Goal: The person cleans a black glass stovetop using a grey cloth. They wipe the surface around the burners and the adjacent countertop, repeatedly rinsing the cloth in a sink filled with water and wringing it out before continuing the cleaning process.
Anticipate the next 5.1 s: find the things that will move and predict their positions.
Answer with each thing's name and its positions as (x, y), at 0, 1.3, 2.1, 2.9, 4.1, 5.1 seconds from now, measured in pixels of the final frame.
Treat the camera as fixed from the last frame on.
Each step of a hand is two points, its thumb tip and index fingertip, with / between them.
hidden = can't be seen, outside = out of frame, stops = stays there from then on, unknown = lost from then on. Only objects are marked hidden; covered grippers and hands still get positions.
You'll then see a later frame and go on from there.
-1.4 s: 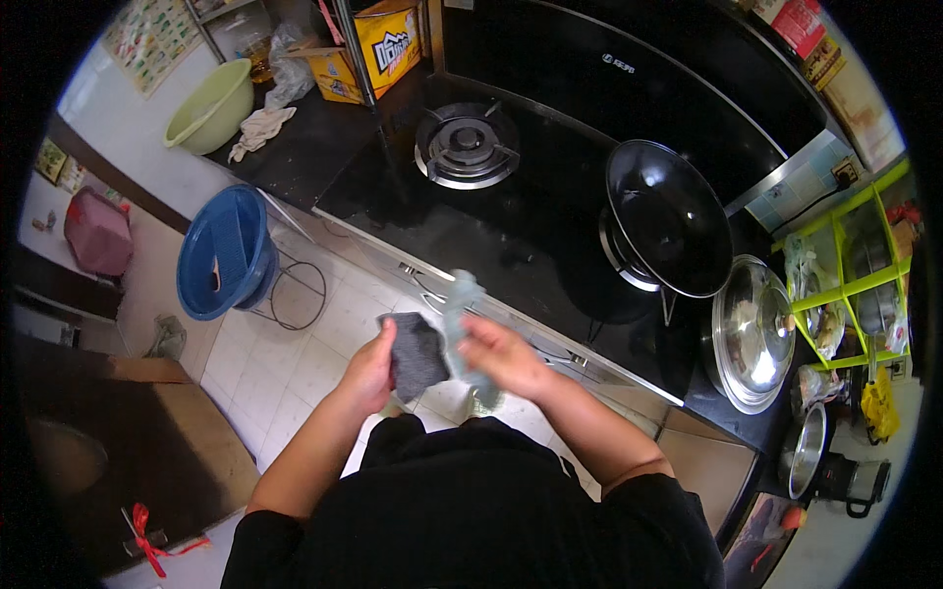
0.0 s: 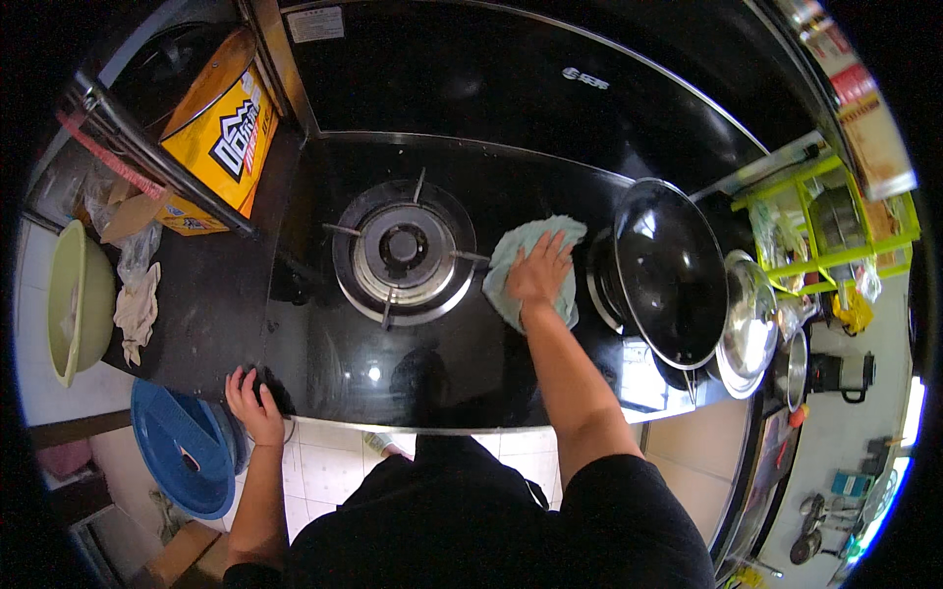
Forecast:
grey and pale blue cleaning cloth: (530, 269) (311, 231) (329, 200) (282, 280) (294, 259) (367, 173)
left hand: (262, 386)/(251, 372) (288, 384)/(271, 367) (262, 368)/(247, 360) (258, 361)/(246, 354) (255, 363)/(243, 357) (246, 370)/(237, 362)
right hand: (521, 251)/(550, 232) (300, 264)/(293, 237) (298, 167)/(301, 141) (289, 254)/(268, 248) (297, 288)/(293, 279) (381, 162)/(380, 158)

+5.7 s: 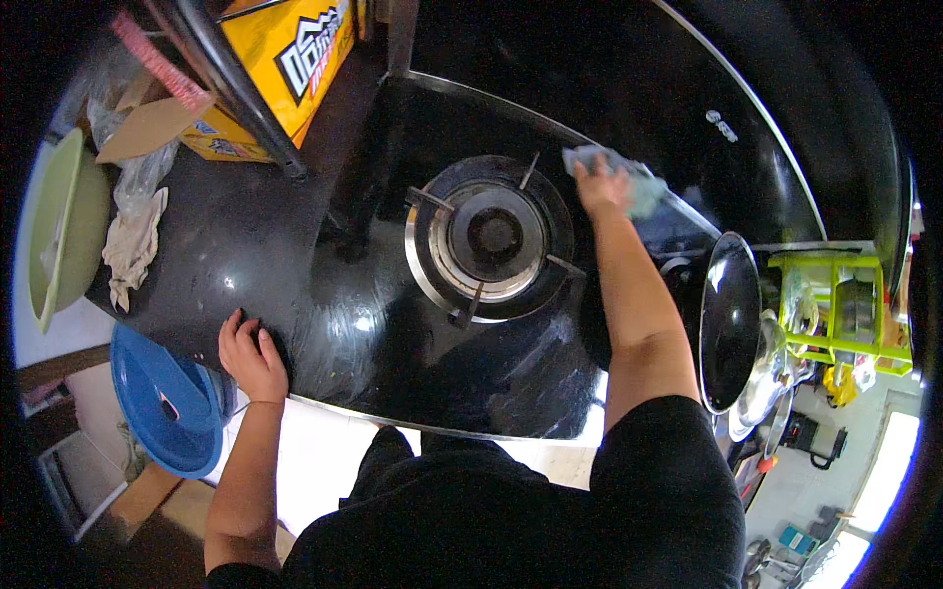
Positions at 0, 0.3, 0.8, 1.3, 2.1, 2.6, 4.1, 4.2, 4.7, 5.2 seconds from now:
grey and pale blue cleaning cloth: (616, 177) (583, 208) (622, 233) (613, 246) (608, 263) (593, 184) (498, 364) (520, 359) (456, 373) (584, 327)
right hand: (574, 167)/(600, 159) (568, 267)/(564, 245) (628, 219)/(650, 211) (617, 235)/(633, 218) (608, 252)/(635, 234) (574, 178)/(587, 154) (497, 376)/(499, 346) (532, 358)/(535, 332) (474, 379)/(476, 359) (572, 330)/(599, 309)

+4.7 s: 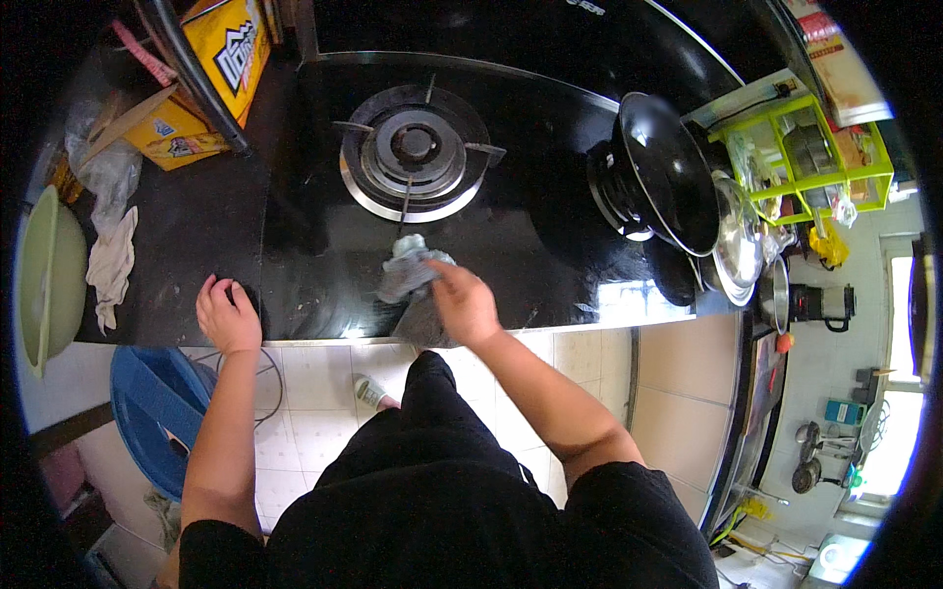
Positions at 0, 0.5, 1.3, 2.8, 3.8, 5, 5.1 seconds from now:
grey and pale blue cleaning cloth: (417, 284) (538, 229) (363, 79) (266, 202) (529, 291) (305, 225) (310, 189)
left hand: (234, 286)/(226, 283) (241, 289)/(233, 286) (254, 299)/(236, 291) (133, 297)/(122, 278) stops
right hand: (436, 285)/(432, 266) (528, 236)/(546, 207) (346, 104)/(343, 85) (274, 210)/(274, 193) (503, 308)/(524, 302) (307, 256)/(296, 232) (319, 216)/(311, 194)

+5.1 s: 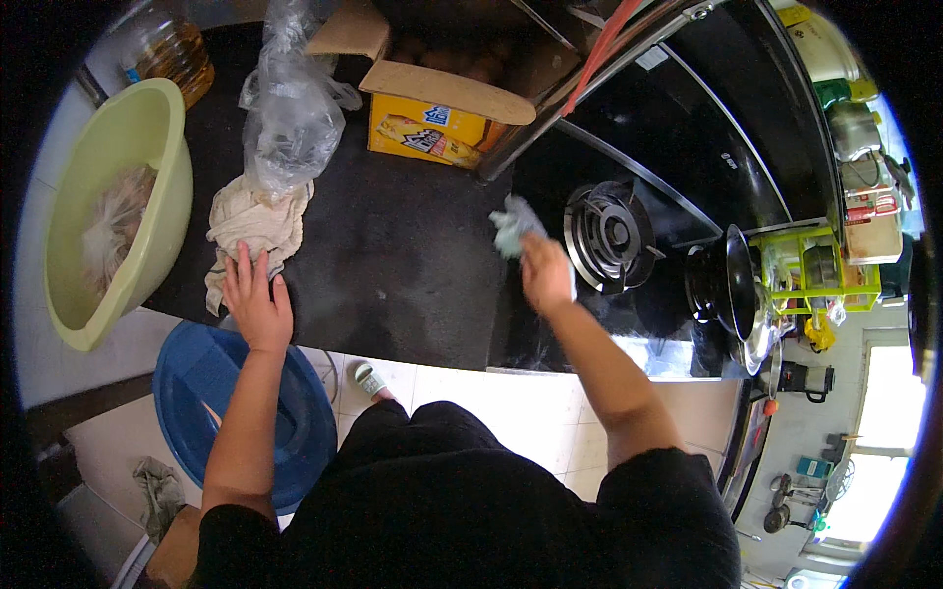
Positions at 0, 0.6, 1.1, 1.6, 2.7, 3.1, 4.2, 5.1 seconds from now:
grey and pale blue cleaning cloth: (522, 236) (479, 206) (423, 193) (529, 340) (505, 279) (509, 265) (550, 294) (517, 323)
left hand: (274, 279)/(263, 250) (278, 278)/(268, 252) (280, 280)/(267, 255) (271, 278)/(261, 254) (524, 302)/(519, 281) (526, 279)/(520, 261) (557, 317)/(559, 303) (514, 342)/(513, 324)
right hand: (525, 261)/(522, 240) (460, 206)/(472, 186) (411, 194)/(417, 169) (539, 344)/(537, 328) (645, 339)/(645, 329) (651, 328)/(651, 318) (648, 333)/(649, 324) (676, 351)/(677, 346)

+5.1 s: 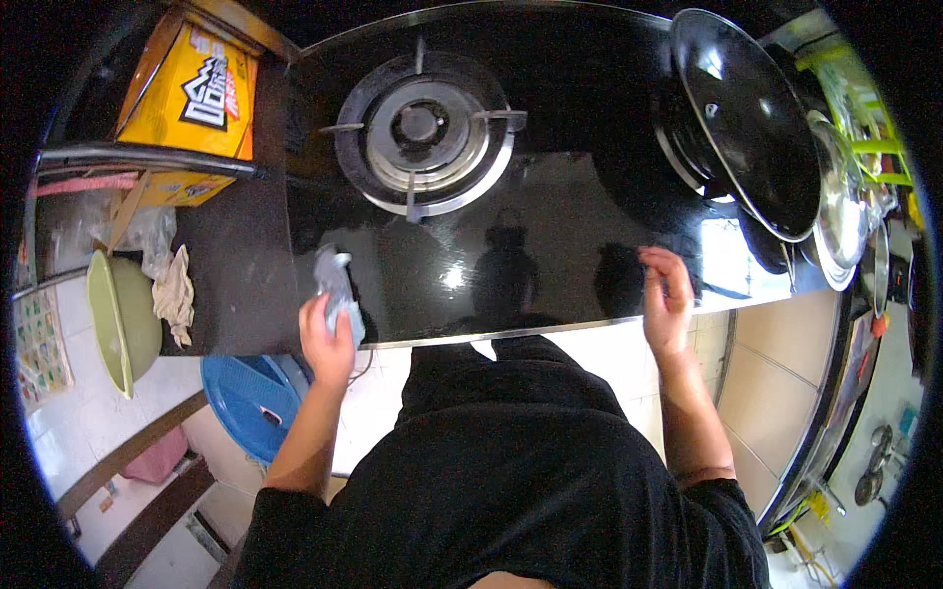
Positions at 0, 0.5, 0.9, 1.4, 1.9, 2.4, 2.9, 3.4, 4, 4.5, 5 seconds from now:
grey and pale blue cleaning cloth: (337, 292) (571, 229) (562, 118) (562, 59) (405, 28) (352, 283) (389, 34) (365, 55) (296, 189) (654, 335) (368, 22)
left hand: (340, 313)/(328, 296) (544, 284)/(551, 255) (328, 310)/(317, 296) (348, 309)/(333, 295) (351, 310)/(336, 295) (349, 305)/(323, 288) (357, 305)/(333, 288) (355, 304)/(337, 289) (349, 309)/(319, 288) (316, 315)/(303, 298) (331, 304)/(315, 289)
right hand: (651, 269)/(647, 262) (565, 267)/(590, 230) (547, 120)/(551, 91) (560, 70)/(555, 45) (398, 64)/(406, 60) (362, 283)/(343, 264) (416, 44)/(401, 25) (384, 60)/(369, 51) (320, 185)/(310, 177) (669, 327)/(670, 322) (402, 15)/(370, 13)

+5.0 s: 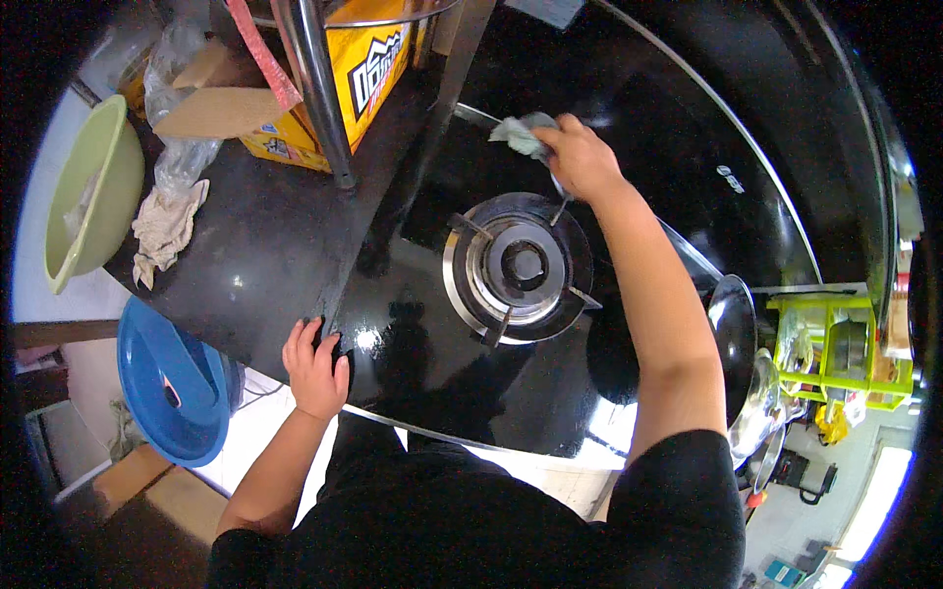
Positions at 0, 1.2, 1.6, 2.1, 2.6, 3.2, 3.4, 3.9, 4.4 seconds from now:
grey and pale blue cleaning cloth: (528, 137) (642, 237) (652, 262) (593, 288) (619, 387) (580, 331) (494, 382) (607, 409) (630, 439)
left hand: (342, 359)/(333, 337) (335, 364)/(327, 341) (338, 361)/(329, 339) (331, 360)/(325, 340) (327, 353)/(323, 332) (321, 350)/(318, 329) (328, 345)/(323, 325) (334, 348)/(329, 328) (339, 346)/(336, 326)
right hand: (557, 156)/(534, 130) (642, 273)/(647, 262) (653, 274)/(658, 271) (593, 310)/(590, 299) (622, 400)/(637, 380) (558, 348)/(565, 324) (485, 417)/(480, 392) (581, 420)/(597, 405) (618, 448)/(624, 446)

